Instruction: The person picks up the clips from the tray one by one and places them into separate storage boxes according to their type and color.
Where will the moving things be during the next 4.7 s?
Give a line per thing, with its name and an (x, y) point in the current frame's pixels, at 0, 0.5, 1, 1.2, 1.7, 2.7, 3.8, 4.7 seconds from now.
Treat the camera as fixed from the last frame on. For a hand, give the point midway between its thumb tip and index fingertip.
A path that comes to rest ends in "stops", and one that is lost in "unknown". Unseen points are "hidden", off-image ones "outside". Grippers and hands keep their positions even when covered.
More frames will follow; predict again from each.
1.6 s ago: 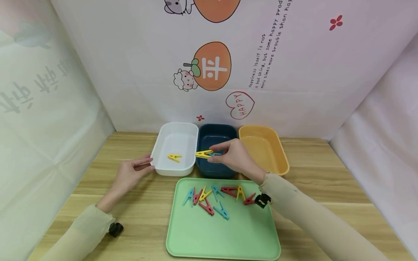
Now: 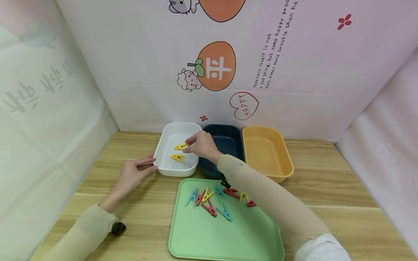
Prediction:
right hand: (188, 147) (187, 147) (187, 147) (185, 147) (187, 146) (213, 167) (246, 203) (247, 212)

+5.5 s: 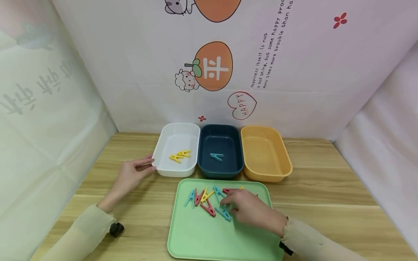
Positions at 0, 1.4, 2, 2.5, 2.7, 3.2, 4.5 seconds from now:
light blue plastic clip: (224, 213) (230, 221) (237, 220) (240, 220) (240, 220) (241, 219) (242, 218)
right hand: (230, 208) (238, 223) (246, 222) (249, 223) (250, 223) (250, 222) (250, 218)

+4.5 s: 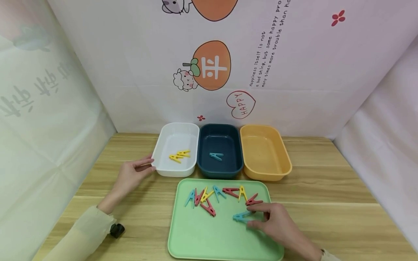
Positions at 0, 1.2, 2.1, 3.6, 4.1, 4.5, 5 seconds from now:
light blue plastic clip: (242, 217) (242, 192) (232, 159) (213, 150) (214, 154) (216, 162) (216, 162)
right hand: (250, 217) (252, 193) (242, 160) (222, 150) (221, 154) (221, 153) (228, 157)

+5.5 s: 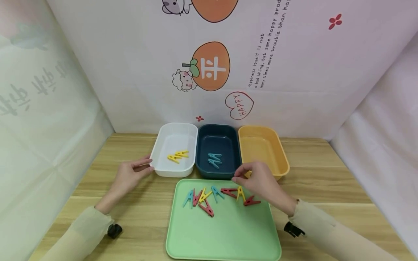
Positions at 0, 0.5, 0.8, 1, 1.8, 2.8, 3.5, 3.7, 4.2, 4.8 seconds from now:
red plastic clip: (251, 202) (251, 202) (251, 202) (251, 202) (251, 202) (251, 203) (246, 209) (246, 209) (244, 211) (244, 212)
right hand: (238, 180) (246, 196) (249, 202) (250, 206) (250, 211) (257, 203) (251, 212) stops

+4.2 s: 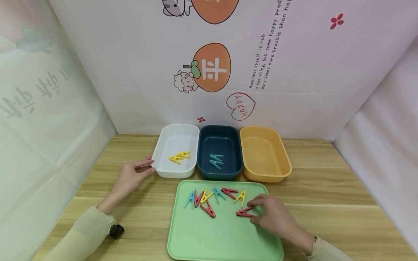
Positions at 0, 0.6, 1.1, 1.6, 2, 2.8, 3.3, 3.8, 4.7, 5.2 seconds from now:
red plastic clip: (245, 212) (245, 213) (246, 213) (246, 213) (246, 212) (247, 199) (254, 180) (261, 157) (258, 146) (254, 151)
right hand: (252, 215) (253, 216) (253, 215) (253, 215) (253, 214) (256, 199) (263, 180) (270, 156) (265, 147) (261, 150)

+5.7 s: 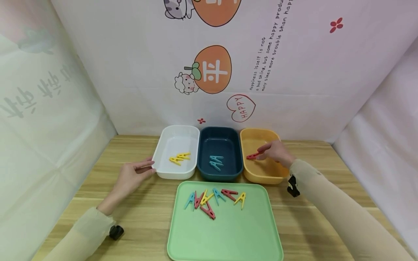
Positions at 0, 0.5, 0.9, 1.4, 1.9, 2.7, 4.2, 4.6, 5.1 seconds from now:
yellow plastic clip: (242, 199) (242, 199) (242, 199) (242, 199) (242, 199) (242, 199) (246, 201) (244, 206) (243, 208)
right hand: (261, 153) (265, 151) (265, 160) (262, 178) (258, 201) (254, 215) (249, 207) (249, 210) (251, 211)

